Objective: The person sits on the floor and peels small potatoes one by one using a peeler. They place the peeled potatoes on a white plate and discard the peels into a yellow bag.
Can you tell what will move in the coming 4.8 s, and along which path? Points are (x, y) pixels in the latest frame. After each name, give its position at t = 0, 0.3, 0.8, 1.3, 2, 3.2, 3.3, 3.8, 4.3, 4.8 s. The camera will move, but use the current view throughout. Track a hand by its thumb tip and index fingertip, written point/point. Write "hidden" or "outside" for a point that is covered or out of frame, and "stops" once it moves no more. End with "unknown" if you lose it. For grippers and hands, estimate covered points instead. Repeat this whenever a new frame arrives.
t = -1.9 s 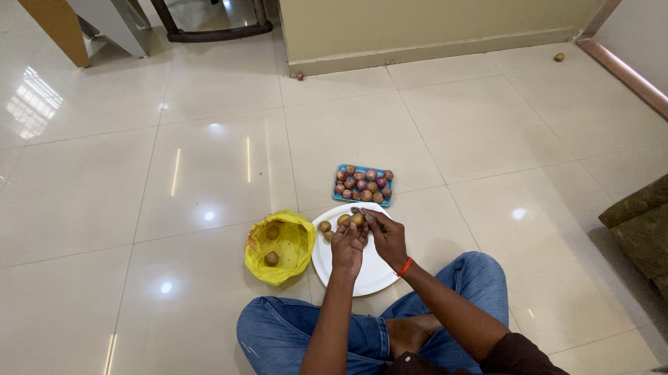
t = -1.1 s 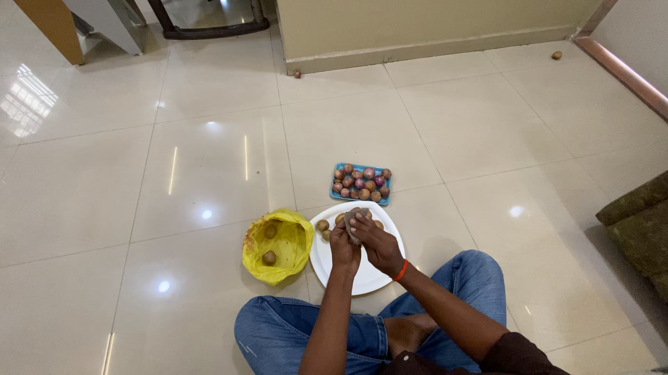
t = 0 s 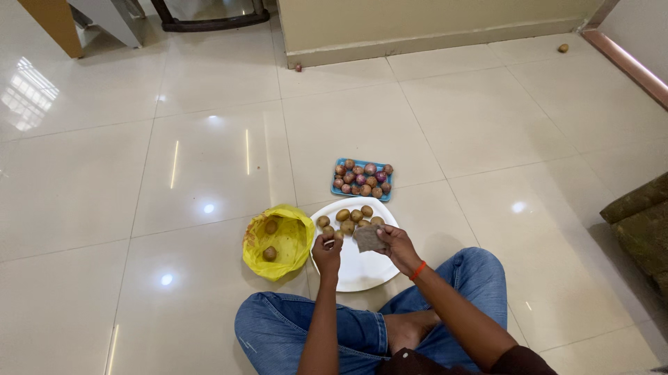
grey scrubbing pad: (367, 239) (397, 247) (396, 244) (393, 241) (403, 244) (391, 244) (390, 243) (393, 246) (398, 247) (398, 240)
small brown potato: (338, 235) (333, 259) (333, 219) stops
oval brown potato: (271, 226) (271, 226) (271, 226) (271, 226) hidden (308, 191) (295, 168) (301, 251) (347, 245) (348, 224)
left hand: (340, 237)/(335, 235) (329, 251)/(335, 257) (331, 225)/(333, 226) (301, 232)/(302, 233) (287, 238)/(268, 218) (290, 220)/(295, 193) (286, 219)/(294, 194) (292, 240)/(297, 249) (341, 231)/(346, 229) (339, 214)/(351, 210)
right hand: (380, 230)/(372, 229) (403, 237)/(396, 237) (402, 234)/(395, 233) (402, 231)/(393, 230) (412, 235)/(403, 234) (399, 235)/(391, 233) (398, 234)/(390, 232) (401, 236)/(393, 235) (405, 238)/(397, 237) (406, 231)/(399, 231)

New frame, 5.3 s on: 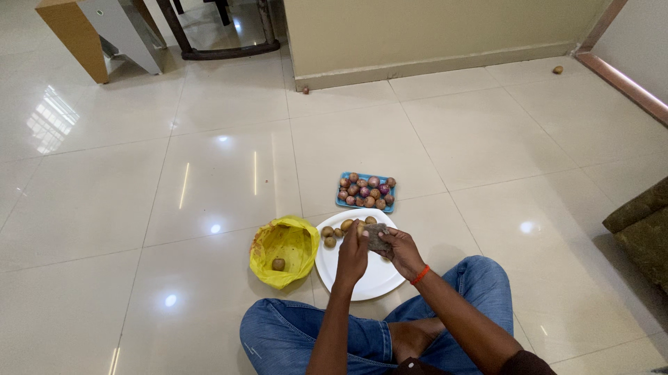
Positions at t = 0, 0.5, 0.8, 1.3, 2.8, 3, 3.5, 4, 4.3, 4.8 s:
grey scrubbing pad: (377, 236) (378, 240) (373, 224) (364, 229) (365, 232) (366, 227) (362, 236) (355, 243) (370, 224) (367, 229)
left hand: (365, 230)/(358, 218) (370, 246)/(361, 227) (355, 234)/(363, 231) (353, 231)/(362, 227) (363, 238)/(367, 231) (354, 232)/(359, 225) (360, 237)/(365, 234) (350, 233)/(364, 227) stops
right hand: (381, 233)/(373, 231) (376, 234)/(368, 233) (384, 232)/(375, 216) (376, 240)/(360, 229) (377, 238)/(364, 229) (376, 238)/(365, 224) (371, 245)/(358, 235) (360, 253)/(348, 246) (380, 233)/(370, 218) (377, 239)/(366, 228)

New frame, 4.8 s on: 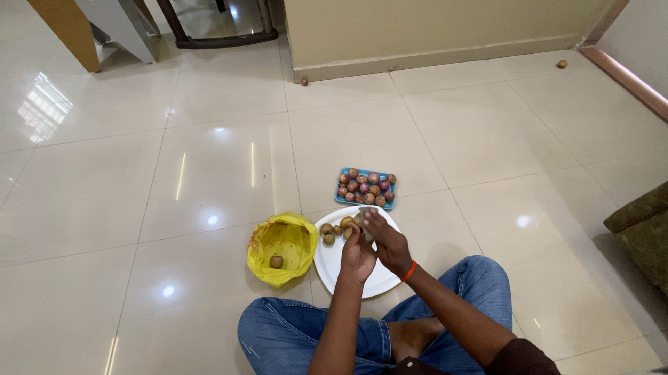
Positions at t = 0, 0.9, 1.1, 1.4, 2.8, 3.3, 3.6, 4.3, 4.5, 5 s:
right hand: (375, 232)/(364, 220) (378, 238)/(364, 229) (377, 233)/(366, 221) (377, 233)/(366, 220) (378, 223)/(369, 213) (374, 218)/(364, 207) (372, 237)/(364, 224) (373, 235)/(364, 221) (371, 236)/(361, 223) (375, 226)/(367, 211)

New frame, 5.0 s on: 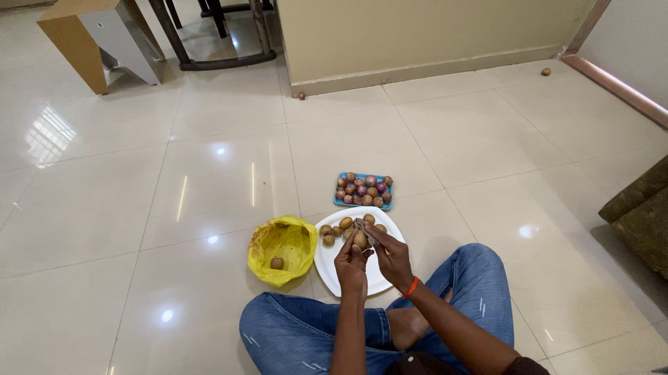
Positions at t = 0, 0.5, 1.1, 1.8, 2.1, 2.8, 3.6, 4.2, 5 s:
grey scrubbing pad: (365, 230) (371, 235) (355, 228) (349, 219) (351, 216) (352, 226) (354, 232) (357, 232) (363, 238)
oval brown potato: (360, 240) (363, 243) (356, 236) (349, 228) (347, 226) hidden hidden (347, 232) (349, 232)
left hand: (357, 244)/(358, 231) (365, 247)/(361, 231) (354, 233)/(331, 211) (350, 228)/(330, 209) (346, 229)/(334, 211) (348, 232)/(350, 221) (343, 239)/(352, 230) (351, 236)/(341, 222) (351, 238)/(343, 226)
right hand: (375, 240)/(366, 225) (377, 242)/(368, 229) (372, 238)/(359, 230) (362, 225)/(350, 216) (366, 224)/(353, 212) (363, 240)/(351, 229) (364, 245)/(353, 231) (364, 238)/(355, 223) (370, 232)/(360, 226)

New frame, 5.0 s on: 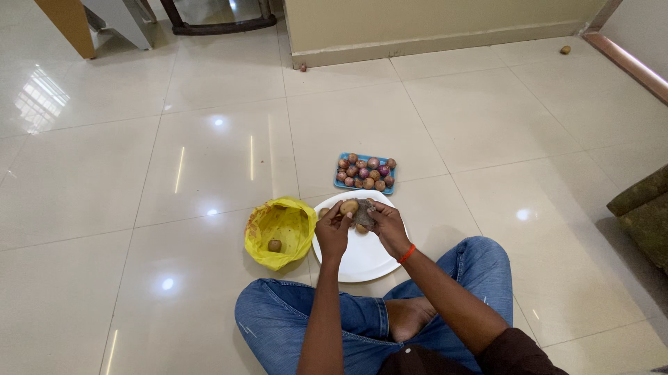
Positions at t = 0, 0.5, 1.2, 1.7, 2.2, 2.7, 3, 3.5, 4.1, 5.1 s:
grey scrubbing pad: (363, 214) (355, 206) (356, 209) (360, 211) (354, 208) (370, 219) (377, 208) (362, 213) (356, 216) (365, 223)
oval brown potato: (349, 207) (348, 209) (346, 207) (350, 211) (349, 211) (343, 209) (330, 209) (355, 216) hidden hidden
left hand: (351, 214)/(343, 200) (356, 219)/(347, 203) (347, 214)/(347, 209) (354, 217)/(352, 204) (356, 218)/(352, 203) (343, 213)/(341, 200) (333, 211)/(328, 199) (356, 218)/(351, 208) (353, 218)/(352, 210) (353, 230)/(359, 218)
right hand: (370, 208)/(360, 202) (366, 216)/(353, 205) (364, 217)/(359, 206) (366, 214)/(359, 203) (368, 217)/(359, 207) (376, 208)/(368, 212) (387, 203)/(379, 200) (373, 217)/(367, 205) (368, 223)/(359, 216) (371, 213)/(363, 217)

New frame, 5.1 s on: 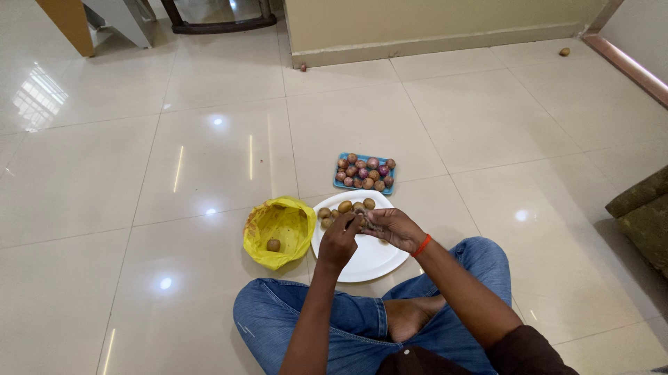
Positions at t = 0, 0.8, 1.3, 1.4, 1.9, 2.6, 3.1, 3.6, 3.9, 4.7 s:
grey scrubbing pad: (364, 222) (374, 215) (366, 211) (363, 213) (354, 224) (373, 211) (364, 213) (356, 218) (369, 218) (360, 221)
oval brown potato: hidden (348, 217) (359, 217) (356, 218) (360, 217) (365, 217) (354, 213) (353, 214) (352, 215) hidden
left hand: (352, 229)/(359, 217) (339, 217)/(341, 217) (358, 220)/(356, 215) (357, 219)/(356, 213) (359, 221)/(358, 210) (365, 223)/(361, 208) (349, 217)/(351, 207) (351, 218)/(352, 206) (345, 218)/(348, 209) (352, 220)/(356, 212)
right hand: (370, 213)/(363, 216) (379, 214)/(373, 207) (372, 220)/(367, 204) (370, 224)/(365, 205) (364, 235)/(353, 224) (375, 215)/(368, 202) (373, 222)/(364, 203) (368, 229)/(357, 213) (374, 223)/(369, 206) (371, 229)/(361, 218)

